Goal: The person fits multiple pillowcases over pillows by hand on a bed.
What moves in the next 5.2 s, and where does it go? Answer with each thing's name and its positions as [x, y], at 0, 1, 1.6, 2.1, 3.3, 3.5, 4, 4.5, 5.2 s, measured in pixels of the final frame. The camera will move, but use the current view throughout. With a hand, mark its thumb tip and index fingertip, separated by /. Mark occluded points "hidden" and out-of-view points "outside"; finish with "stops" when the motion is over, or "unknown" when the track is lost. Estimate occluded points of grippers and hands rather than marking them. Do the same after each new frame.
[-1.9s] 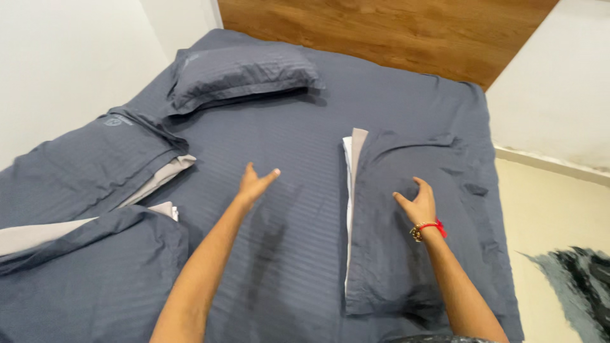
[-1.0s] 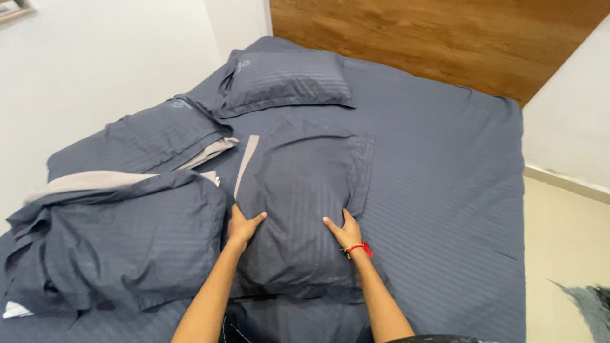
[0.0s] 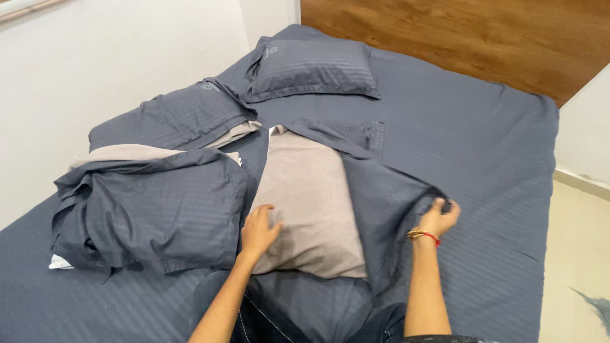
dark gray striped pillowcase: [386, 195] [408, 206] stops
beige pillowcase: [307, 205] [297, 196] [307, 195] [263, 213] [250, 221] [250, 222] [238, 233] [243, 237] [242, 239]
left hand: [281, 223]/[271, 205] [310, 259]/[294, 220] [252, 236]/[271, 230] [311, 242]/[311, 200] [280, 242]/[272, 244] [250, 238]/[247, 236] [208, 235]/[210, 233] [173, 251]/[176, 244] [186, 242]/[206, 242]
right hand: [440, 199]/[447, 199] [327, 247]/[326, 233] [364, 216]/[364, 205] [341, 217]/[334, 219] [309, 228]/[312, 221] [335, 201]/[335, 199] [296, 235]/[295, 215] [335, 218]/[327, 204] [325, 249]/[313, 246]

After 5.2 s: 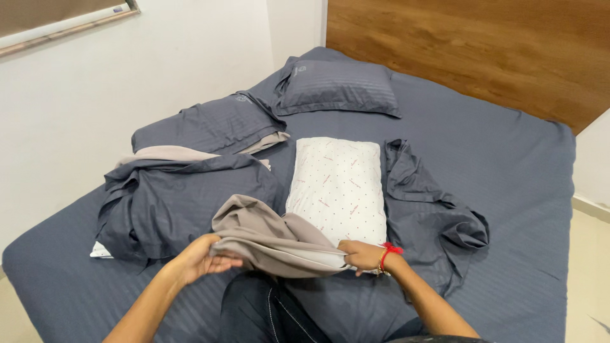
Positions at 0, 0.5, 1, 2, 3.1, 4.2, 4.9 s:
white dotted pillow: [337, 195] [337, 195] [337, 195] [337, 195] [337, 195] [337, 195] [320, 252]
beige pillowcase: [272, 241] [302, 130] [327, 187] [364, 121] [362, 215] [336, 198] [335, 190]
left hand: [220, 241]/[237, 243] [285, 92]/[284, 71] [290, 213]/[287, 209] [296, 97]/[304, 76] [295, 259]/[300, 251] [296, 228]/[287, 224] [303, 222]/[290, 209]
right hand: [347, 257]/[335, 254] [387, 119]/[386, 115] [379, 230]/[385, 220] [418, 149]/[432, 118] [416, 265]/[421, 254] [383, 230]/[387, 226] [297, 243]/[309, 227]

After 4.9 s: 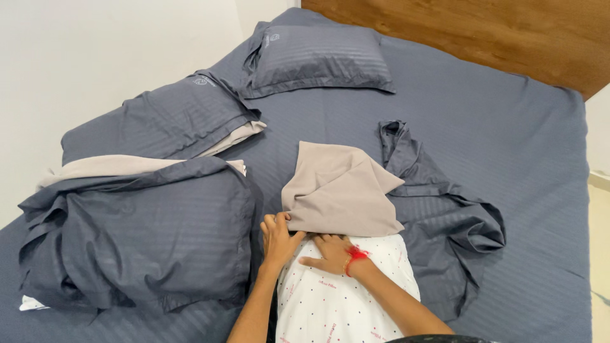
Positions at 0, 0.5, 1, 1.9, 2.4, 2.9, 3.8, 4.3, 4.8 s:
white dotted pillow: [338, 295] [359, 309] [355, 319] [367, 341] [367, 341] [367, 341] outside outside [365, 341]
beige pillowcase: [341, 191] [345, 192] [351, 196] [347, 205] [348, 202] [344, 201] [350, 203] [352, 204] [358, 207]
left hand: [305, 232]/[288, 216] [293, 234]/[288, 228] [303, 238]/[304, 229] [306, 257]/[302, 243] [302, 263]/[300, 256] [296, 269]/[294, 267] [391, 256]/[381, 239] [397, 270]/[385, 244] [375, 252]/[376, 239]
right hand: [301, 262]/[312, 236] [319, 254]/[338, 243] [321, 249]/[330, 237] [403, 244]/[413, 233] [399, 244]/[405, 242] [398, 235]/[397, 234] [396, 235]/[390, 232] [397, 239]/[395, 233] [403, 260]/[408, 244]

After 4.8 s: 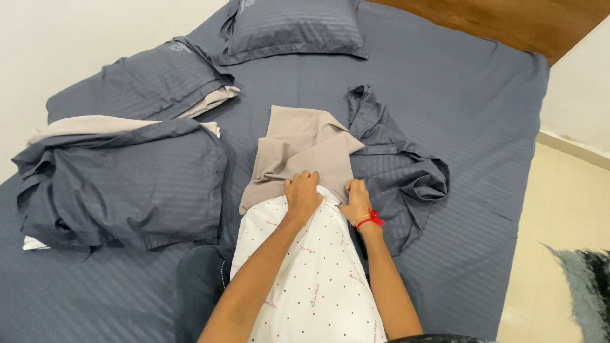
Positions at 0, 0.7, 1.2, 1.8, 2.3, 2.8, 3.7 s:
beige pillowcase: [303, 155] [303, 157] [293, 153] [289, 154] [288, 154] [289, 157] [304, 167]
left hand: [316, 194]/[316, 183] [285, 191]/[286, 187] [273, 190]/[273, 188] [278, 199]/[279, 190] [276, 199]/[277, 192] [275, 202]/[277, 199] [253, 227]/[248, 215]
right hand: [343, 202]/[347, 187] [343, 204]/[351, 190] [320, 192]/[322, 184] [315, 198]/[312, 188] [311, 198]/[312, 192] [318, 201]/[311, 189] [354, 229]/[355, 216]

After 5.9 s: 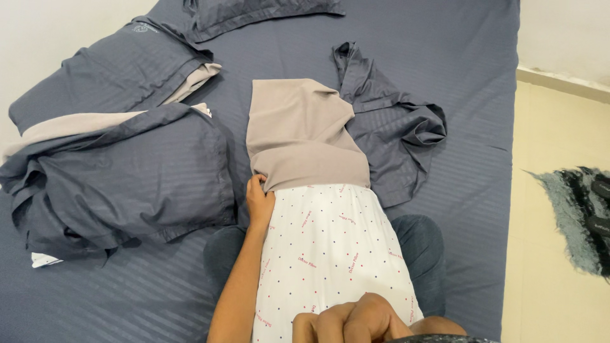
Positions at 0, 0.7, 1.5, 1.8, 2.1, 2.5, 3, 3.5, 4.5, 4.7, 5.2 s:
left hand: [268, 191]/[264, 178] [273, 191]/[269, 182] [269, 203]/[260, 194] [273, 218]/[263, 204] [276, 204]/[278, 197] [269, 206]/[258, 197] [272, 197]/[268, 187] [274, 200]/[267, 191] [267, 191]/[263, 182] [270, 196]/[265, 187] [268, 214]/[264, 200]
right hand: outside [318, 176]/[315, 169] [365, 193]/[365, 190] [374, 192]/[375, 186] [369, 185]/[373, 180] [364, 193]/[370, 190] [360, 186]/[358, 184] [358, 186]/[362, 188] [354, 188]/[358, 190] [354, 189]/[358, 189] [372, 179]/[379, 175]

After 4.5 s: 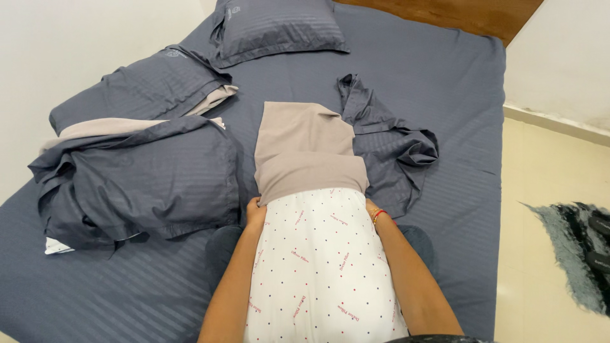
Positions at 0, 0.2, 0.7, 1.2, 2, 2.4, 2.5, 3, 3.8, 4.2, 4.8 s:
left hand: [266, 202]/[263, 193] [269, 206]/[264, 197] [265, 217]/[261, 203] [269, 216]/[262, 207] [258, 214]/[254, 197] [256, 222]/[253, 215] [255, 222]/[254, 218] [255, 214]/[250, 200] [329, 201]/[331, 195] [314, 175]/[309, 159] [298, 140]/[301, 139]
right hand: [349, 203]/[353, 206] [349, 204]/[353, 205] [365, 191]/[371, 188] [363, 210]/[359, 199] [356, 198]/[356, 185] [354, 203]/[353, 200] [355, 204]/[355, 203] [353, 193]/[354, 187] [346, 198]/[351, 189] [348, 190]/[349, 180] [341, 198]/[351, 187]

